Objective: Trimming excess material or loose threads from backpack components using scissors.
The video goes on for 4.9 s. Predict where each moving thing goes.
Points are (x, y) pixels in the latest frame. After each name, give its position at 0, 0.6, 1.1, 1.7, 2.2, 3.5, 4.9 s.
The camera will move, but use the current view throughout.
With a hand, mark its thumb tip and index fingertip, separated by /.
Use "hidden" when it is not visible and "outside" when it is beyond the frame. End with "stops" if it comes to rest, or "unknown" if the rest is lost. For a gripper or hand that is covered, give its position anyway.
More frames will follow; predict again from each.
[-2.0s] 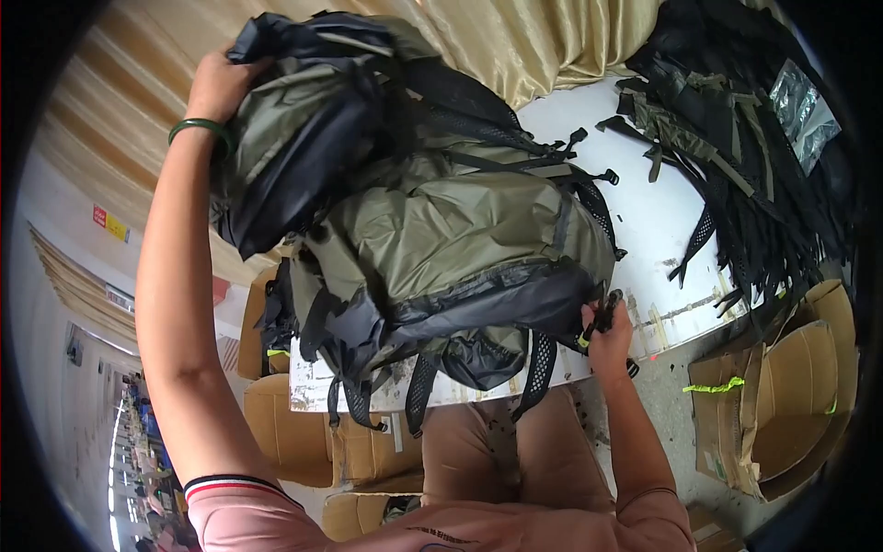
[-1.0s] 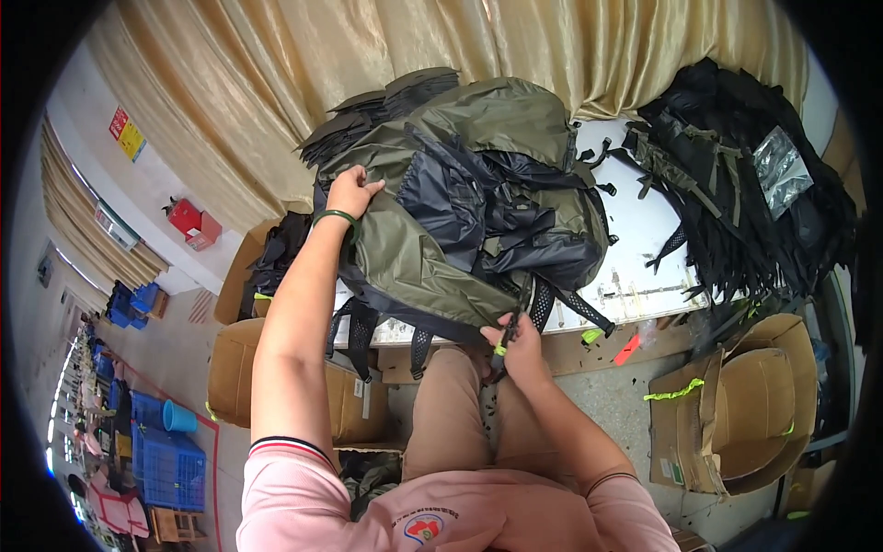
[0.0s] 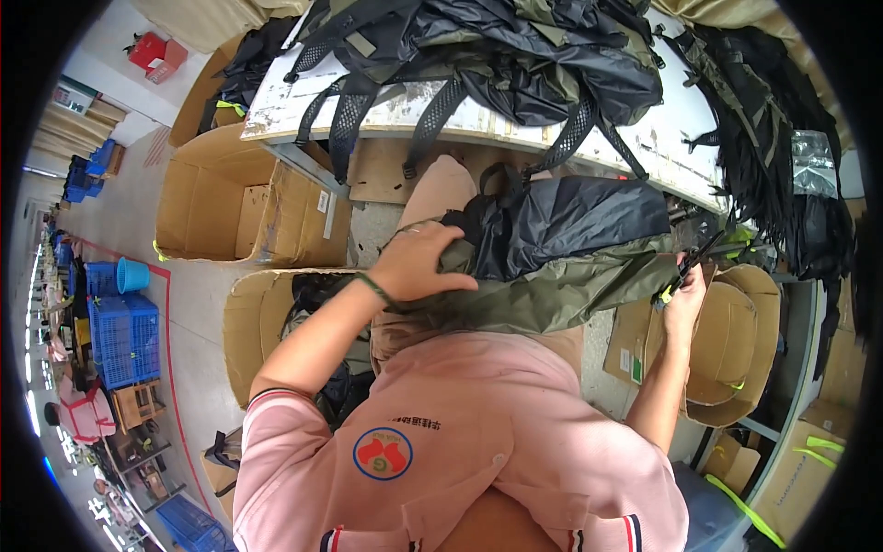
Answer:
black scissors with neon tag: (688, 265) (679, 277) (552, 244) (601, 243) (606, 244) (482, 232) (578, 262)
olive and black backpack: (545, 255) (477, 264) (462, 261) (470, 261) (481, 264) (463, 272) (476, 274)
left hand: (468, 273)/(459, 240) (316, 226)/(321, 221) (342, 231)/(354, 216) (378, 232)/(376, 210) (401, 228)/(400, 217) (424, 254)/(429, 239) (523, 276)/(524, 264)
right hand: (669, 271)/(674, 259) (672, 289)/(673, 277) (557, 264)/(549, 245) (589, 251)/(595, 246) (594, 257)/(601, 253) (496, 258)/(516, 224) (581, 292)/(602, 267)

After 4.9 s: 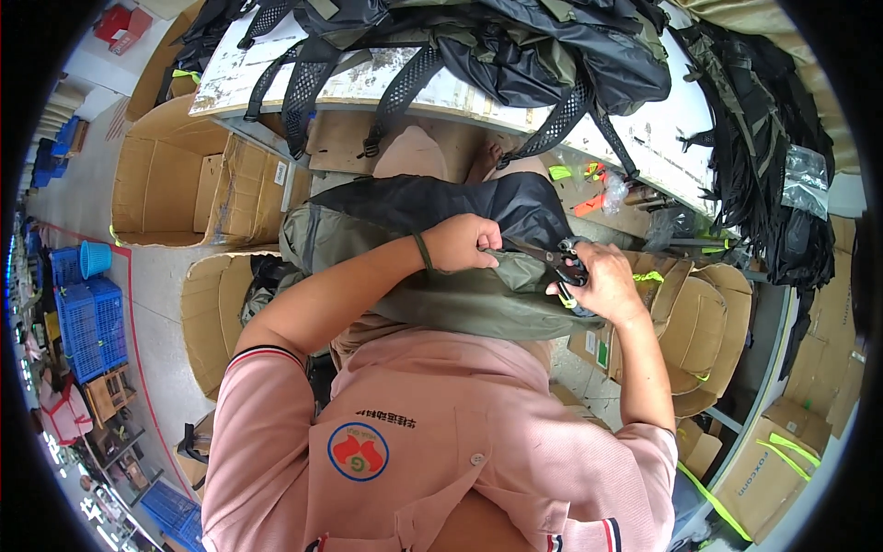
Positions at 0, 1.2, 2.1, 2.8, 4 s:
black scissors with neon tag: (555, 258) (556, 264) (597, 269) (562, 289) (571, 291)
olive and black backpack: (441, 262) (438, 267) (446, 265) (448, 247) (443, 238)
left hand: (493, 267)/(494, 254) (501, 271)/(502, 259) (504, 230)/(506, 218) (430, 296)/(434, 288) (502, 297)/(516, 286)
right hand: (556, 290)/(580, 266) (564, 294)/(590, 270) (575, 288)/(597, 276) (547, 303)/(558, 290) (565, 315)/(595, 294)

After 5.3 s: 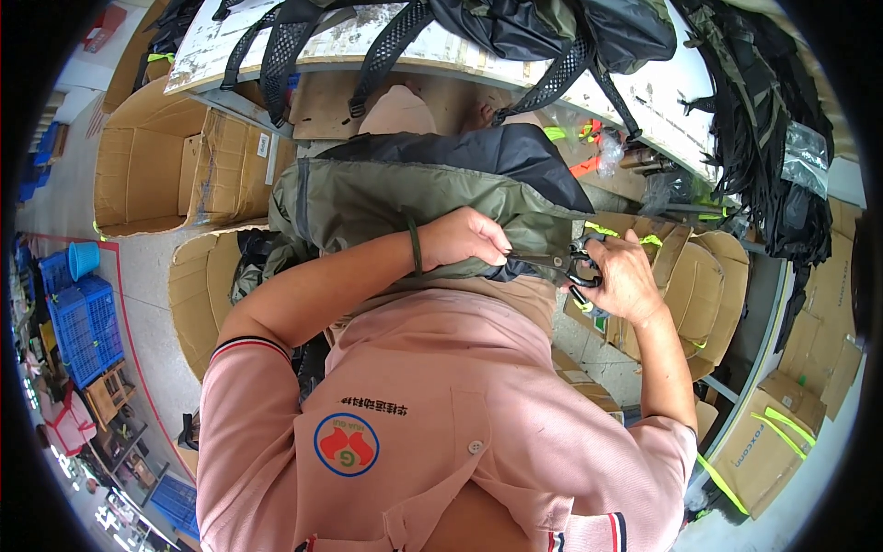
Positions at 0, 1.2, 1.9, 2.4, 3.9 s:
black scissors with neon tag: (563, 264) (547, 261) (637, 200) (619, 132) (549, 274)
olive and black backpack: (435, 204) (420, 212) (430, 155) (345, 264) hidden
olive and black backpack: hidden hidden outside outside (511, 193)
left hand: (501, 263)/(510, 258) (299, 257)/(283, 216) (318, 86)/(331, 89) (249, 357)/(249, 350) (500, 119)/(486, 92)
right hand: (572, 288)/(595, 263) (530, 285)/(540, 263) (619, 216)/(629, 213) (588, 134)/(604, 119) (524, 285)/(543, 277)

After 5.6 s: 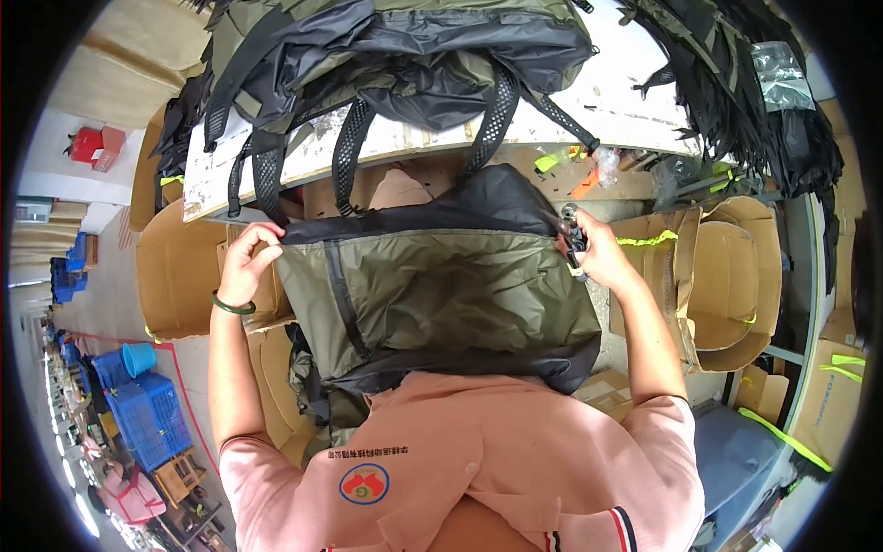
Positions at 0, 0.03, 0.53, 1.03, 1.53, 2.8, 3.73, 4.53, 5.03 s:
black scissors with neon tag: (573, 235) (570, 234) (567, 235) (473, 218) (435, 227) (565, 232) (569, 251) (582, 252) (559, 340)
olive and black backpack: (441, 290) (439, 291) (445, 292) (433, 304) (433, 308) (463, 293) (465, 299) (457, 300) (448, 292)
left hand: (283, 248)/(279, 247) (283, 250)/(280, 249) (370, 241)/(362, 219) (385, 253)/(373, 238) (399, 260)/(390, 244) (519, 249)/(517, 225) (526, 267)/(520, 257) (525, 261)/(520, 247) (490, 347)/(495, 330)
right hand: (567, 248)/(570, 232) (564, 248)/(569, 232) (567, 246)/(565, 234) (489, 240)/(512, 208) (458, 248)/(471, 212) (550, 257)/(560, 243) (580, 279)/(605, 254) (583, 276)/(608, 260) (564, 358)/(566, 342)

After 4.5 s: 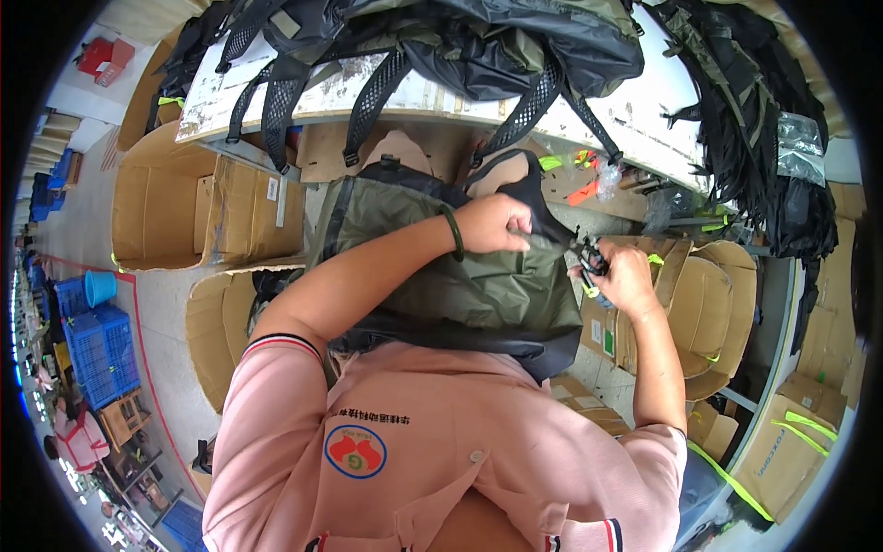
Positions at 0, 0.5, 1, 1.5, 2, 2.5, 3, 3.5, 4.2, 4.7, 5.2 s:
black scissors with neon tag: (582, 251) (544, 332) (532, 313) (554, 299) (562, 308) (558, 312) (572, 310) (539, 302) (544, 298) (537, 270) (513, 152)
olive and black backpack: (448, 273) (442, 265) (443, 267) (438, 261) (438, 260) (437, 259) (429, 258) (422, 268) (384, 263) (372, 269) (276, 344)
left hand: (527, 248)/(524, 233) (475, 327)/(484, 310) (483, 307)/(482, 303) (493, 322)/(499, 311) (496, 318)/(497, 313) (495, 317)/(495, 311) (495, 319)/(500, 311) (313, 251)/(305, 241) (299, 258)/(316, 236) (282, 322)/(279, 315) (278, 290)/(270, 289)
right hand: (579, 275)/(605, 265) (546, 351)/(551, 335) (522, 330)/(534, 315) (540, 315)/(548, 300) (577, 330)/(596, 306) (572, 333)/(591, 310) (561, 330)/(584, 315) (535, 322)/(537, 308) (553, 312)/(546, 298) (550, 289)/(544, 275) (493, 167)/(509, 160)

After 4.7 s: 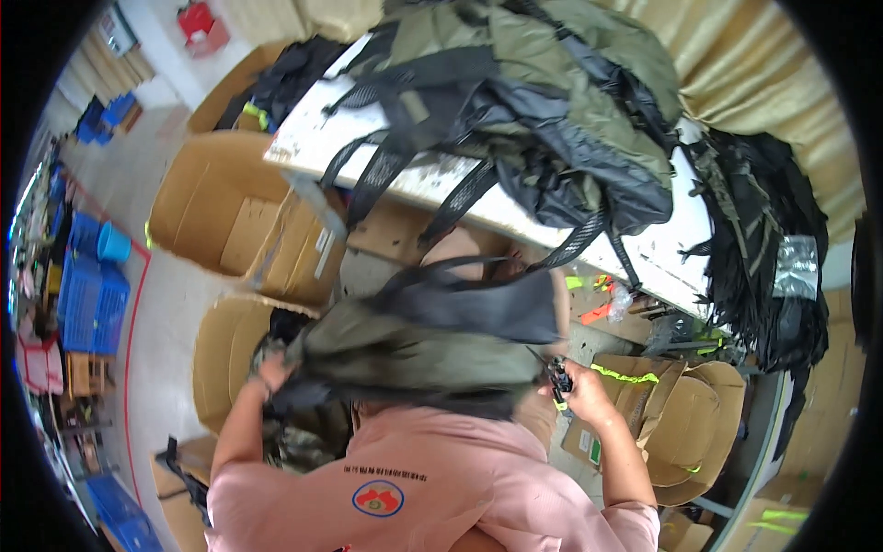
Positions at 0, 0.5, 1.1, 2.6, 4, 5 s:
black scissors with neon tag: (556, 374) (561, 275) (563, 353) (596, 432) (703, 397) (590, 314)
olive and black backpack: (421, 345) (327, 383) stops
olive and black backpack: (524, 117) (524, 117) (579, 115) (501, 372) (577, 310) (467, 350)
left hand: (300, 365)/(297, 359) (310, 336)/(302, 332) (570, 111)/(557, 99) (553, 455)/(589, 457) (394, 308)/(417, 310) (400, 285)/(394, 292)
right hand: (564, 391)/(562, 379) (542, 284)/(556, 280) (537, 353)/(553, 348) (558, 470)/(563, 448) (689, 424)/(708, 385) (569, 318)/(578, 314)

